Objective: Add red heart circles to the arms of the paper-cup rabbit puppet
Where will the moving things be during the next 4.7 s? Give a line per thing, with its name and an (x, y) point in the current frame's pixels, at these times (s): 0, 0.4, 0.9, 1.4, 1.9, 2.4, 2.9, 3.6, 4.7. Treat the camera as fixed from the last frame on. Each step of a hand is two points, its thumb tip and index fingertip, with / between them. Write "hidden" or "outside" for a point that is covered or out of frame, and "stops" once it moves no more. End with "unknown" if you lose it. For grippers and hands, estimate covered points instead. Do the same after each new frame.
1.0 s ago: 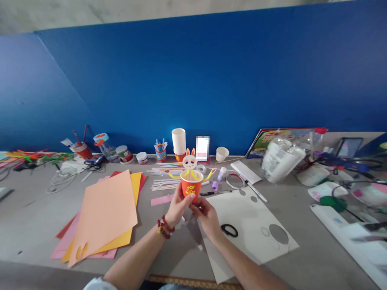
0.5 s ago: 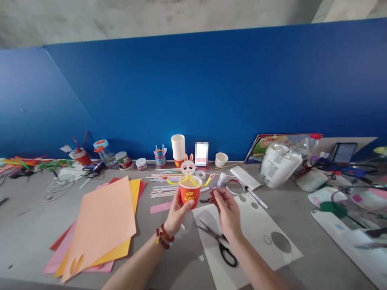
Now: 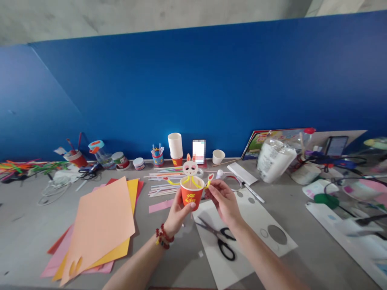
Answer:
left hand: (193, 202)/(187, 183) (197, 206)/(190, 183) (197, 208)/(192, 187) (197, 207)/(191, 186) (189, 195)/(184, 182) stops
right hand: (209, 186)/(210, 185) (209, 186)/(211, 187) (209, 189)/(207, 188) (211, 187)/(208, 186) (190, 208)/(192, 201) (186, 214)/(190, 218) stops

